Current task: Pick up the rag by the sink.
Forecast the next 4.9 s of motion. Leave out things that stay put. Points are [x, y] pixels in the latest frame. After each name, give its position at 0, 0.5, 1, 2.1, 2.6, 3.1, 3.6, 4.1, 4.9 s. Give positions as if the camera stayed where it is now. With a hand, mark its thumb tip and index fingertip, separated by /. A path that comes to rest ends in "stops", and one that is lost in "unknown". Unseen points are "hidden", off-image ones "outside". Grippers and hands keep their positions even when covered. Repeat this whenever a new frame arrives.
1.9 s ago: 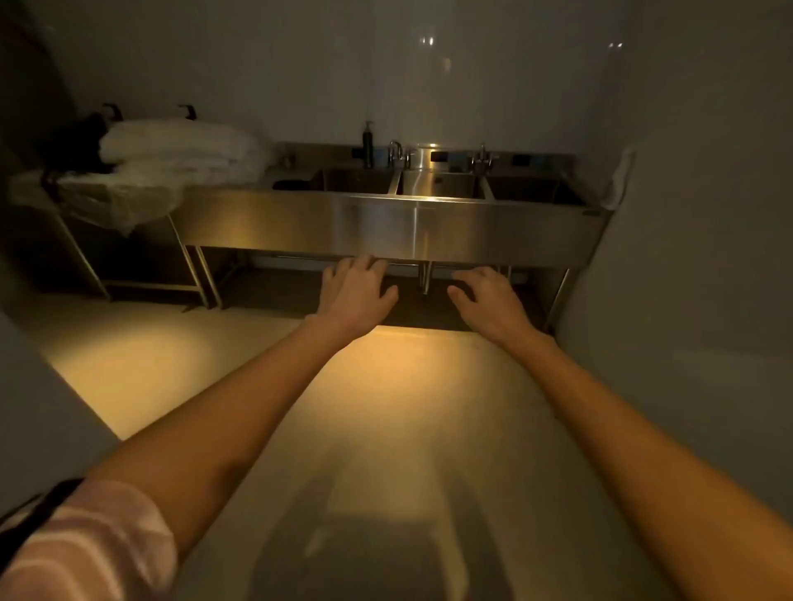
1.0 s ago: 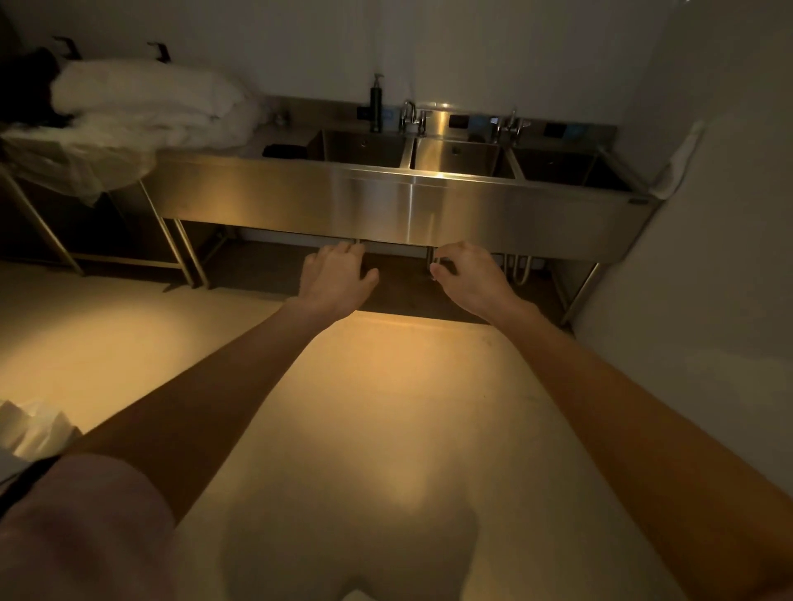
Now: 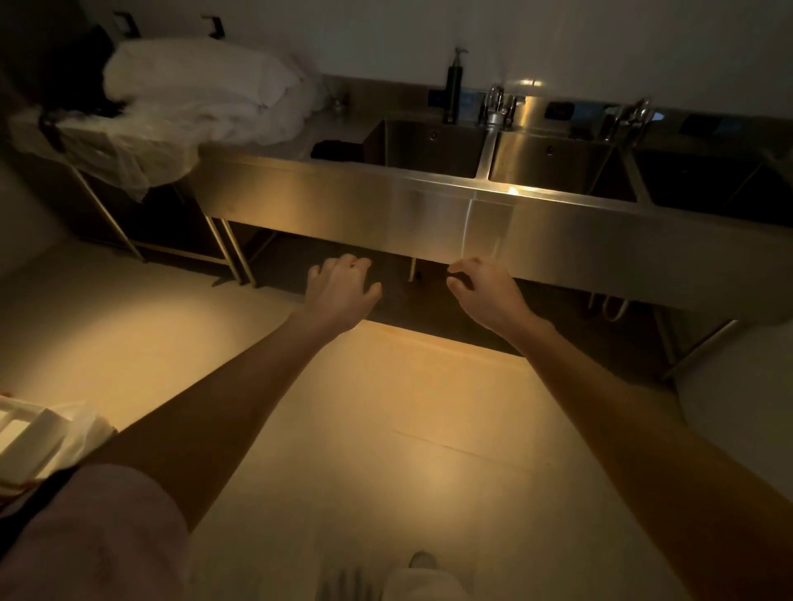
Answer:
left hand: [379, 281]/[368, 257] [376, 234]/[365, 219] [323, 192]/[314, 188] [337, 154]/[332, 152] [320, 155]/[315, 150] [290, 135]/[288, 130] [314, 128]/[313, 124] [324, 134]/[326, 127] [321, 123]/[332, 121]
right hand: [447, 277]/[448, 266] [423, 231]/[423, 224] [366, 193]/[371, 189] [359, 158]/[365, 155] [341, 160]/[344, 157] [313, 145]/[318, 140] [334, 136]/[341, 132] [323, 151]/[342, 139] [336, 148]/[343, 144]

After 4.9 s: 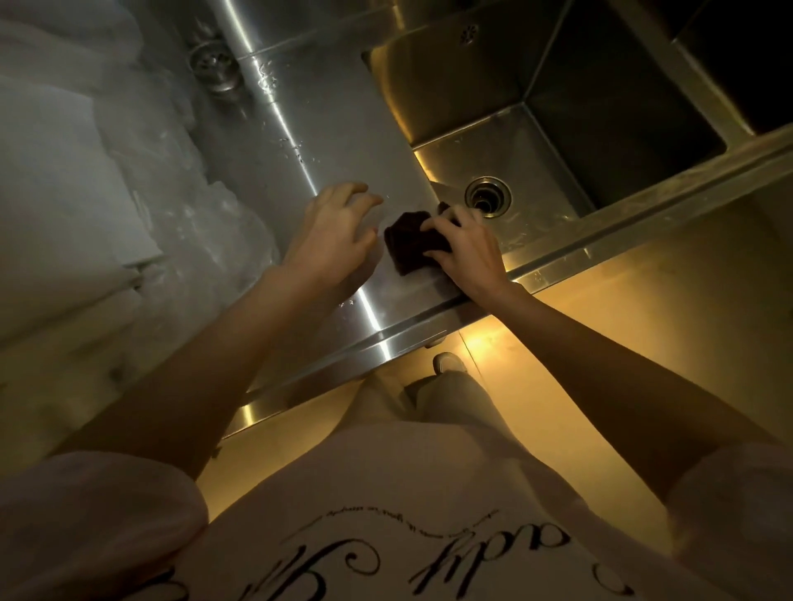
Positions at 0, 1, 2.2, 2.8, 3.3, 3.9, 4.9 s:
dark brown rag: [418, 239] outside outside outside outside outside outside
left hand: [371, 225]/[378, 193] [715, 158]/[743, 89] outside outside outside outside outside
right hand: [427, 251]/[426, 225] outside outside outside outside outside outside

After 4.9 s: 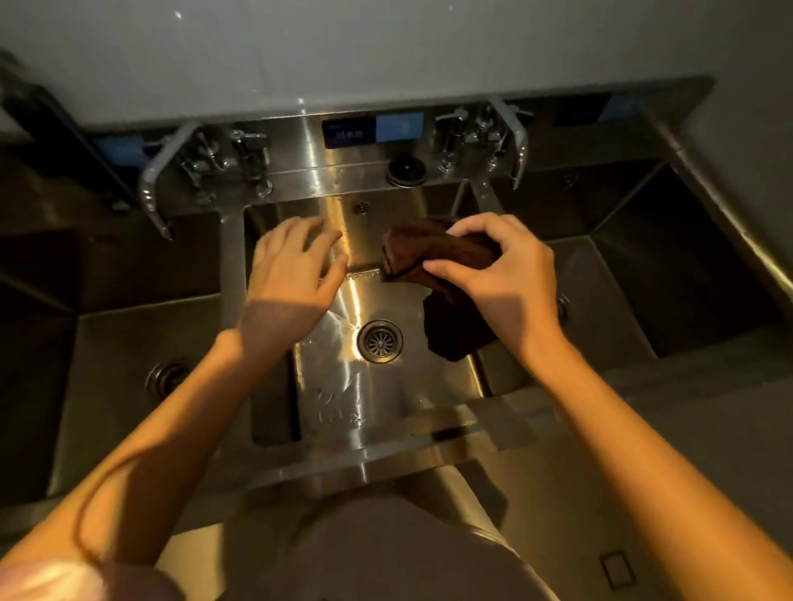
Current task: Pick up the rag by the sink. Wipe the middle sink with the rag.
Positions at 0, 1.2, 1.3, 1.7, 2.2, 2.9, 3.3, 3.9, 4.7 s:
dark brown rag: [446, 279] [333, 339] [333, 339] [344, 346] [348, 348] [347, 343] [338, 311] [337, 316] [320, 317]
left hand: [341, 257]/[335, 235] [280, 318]/[276, 302] [284, 319]/[281, 304] [292, 322]/[291, 313] [293, 326]/[299, 318] [294, 328]/[298, 320] [293, 330]/[295, 330] [286, 331]/[292, 327] [286, 331]/[295, 319]
right hand: [424, 259]/[446, 232] [339, 344]/[330, 324] [337, 342]/[330, 323] [355, 341]/[351, 325] [343, 357]/[352, 327] [345, 360]/[340, 336] [333, 323]/[330, 306] [333, 328]/[334, 315] [310, 330]/[308, 319]

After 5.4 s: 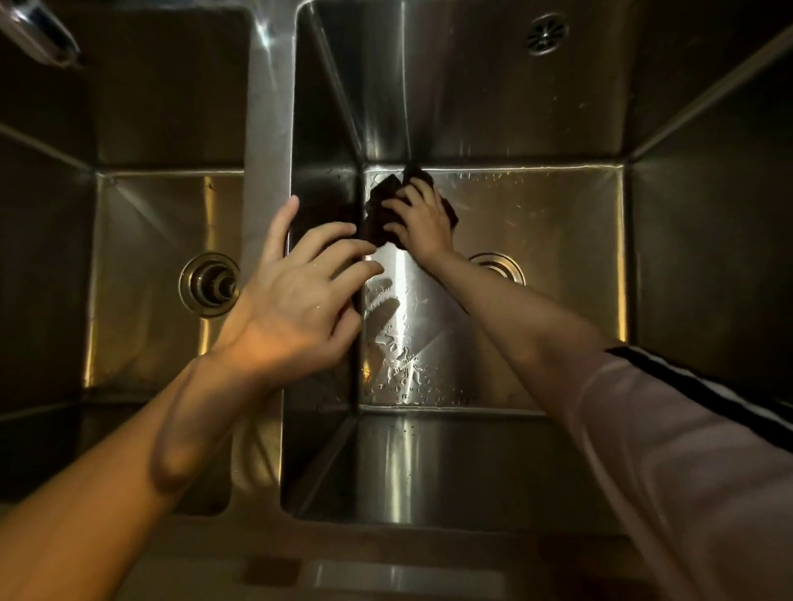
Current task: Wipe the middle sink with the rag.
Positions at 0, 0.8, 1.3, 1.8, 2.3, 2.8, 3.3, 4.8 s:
dark brown rag: [405, 211] [414, 209] [401, 207] [393, 220] [416, 227] [459, 219] [486, 221] [505, 207]
left hand: [355, 304]/[371, 268] [354, 295]/[368, 258] [356, 295]/[369, 249] [354, 296]/[367, 252] [360, 297]/[370, 255] [362, 298]/[377, 267] [366, 293]/[377, 274] [385, 301]/[379, 282]
right hand: [391, 226]/[389, 204] [412, 228]/[400, 203] [404, 215]/[384, 193] [391, 236]/[372, 212] [408, 252]/[401, 223] [444, 238]/[449, 213] [473, 235]/[481, 212] [501, 220]/[502, 192]

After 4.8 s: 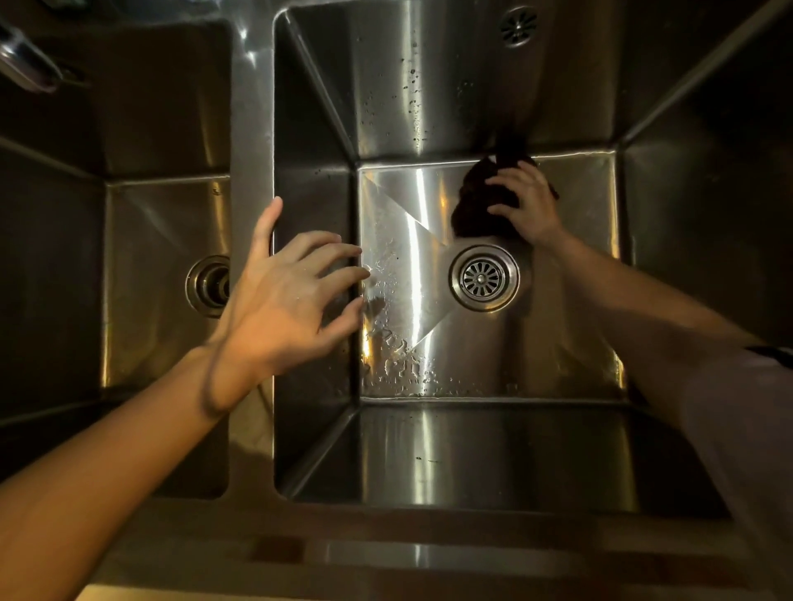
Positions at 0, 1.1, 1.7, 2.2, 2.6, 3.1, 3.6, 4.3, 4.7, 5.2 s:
dark brown rag: [496, 198] [542, 219] [542, 238] [438, 255] [428, 210] [445, 228] [397, 250] [399, 276] [407, 254] [426, 289]
left hand: [365, 294]/[363, 277] [360, 297]/[357, 276] [362, 293]/[358, 274] [362, 293]/[359, 275] [355, 290]/[359, 277] [352, 291]/[357, 278] [347, 293]/[355, 280] [346, 288]/[353, 282] stops
right hand: [491, 212]/[492, 183] [533, 229]/[541, 206] [520, 239]/[543, 222] [437, 276]/[430, 251] [420, 222]/[414, 195] [445, 243]/[433, 220] [398, 270]/[383, 250] [400, 299]/[387, 278] [402, 273]/[395, 250] [429, 304]/[417, 284]

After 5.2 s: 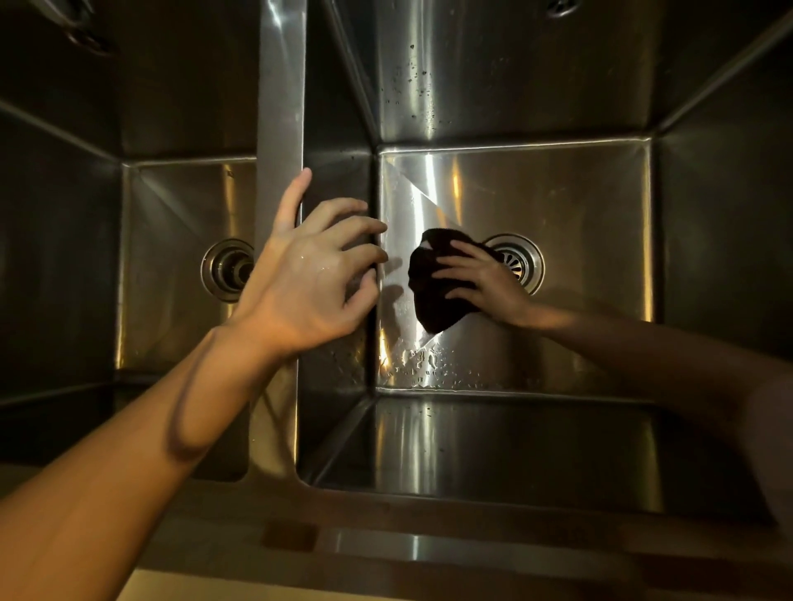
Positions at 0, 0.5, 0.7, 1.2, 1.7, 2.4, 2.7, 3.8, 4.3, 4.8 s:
dark brown rag: [447, 278] [425, 309] [457, 288] [416, 335] [422, 305] [430, 327] [408, 354] [524, 342] [524, 352] [554, 370]
right hand: [450, 294]/[438, 273] [428, 330]/[413, 312] [460, 306]/[449, 286] [425, 354]/[409, 340] [416, 324]/[408, 302] [426, 344]/[416, 323] [407, 381]/[392, 363] [536, 364]/[519, 345] [529, 380]/[514, 358] [512, 327]/[500, 273]

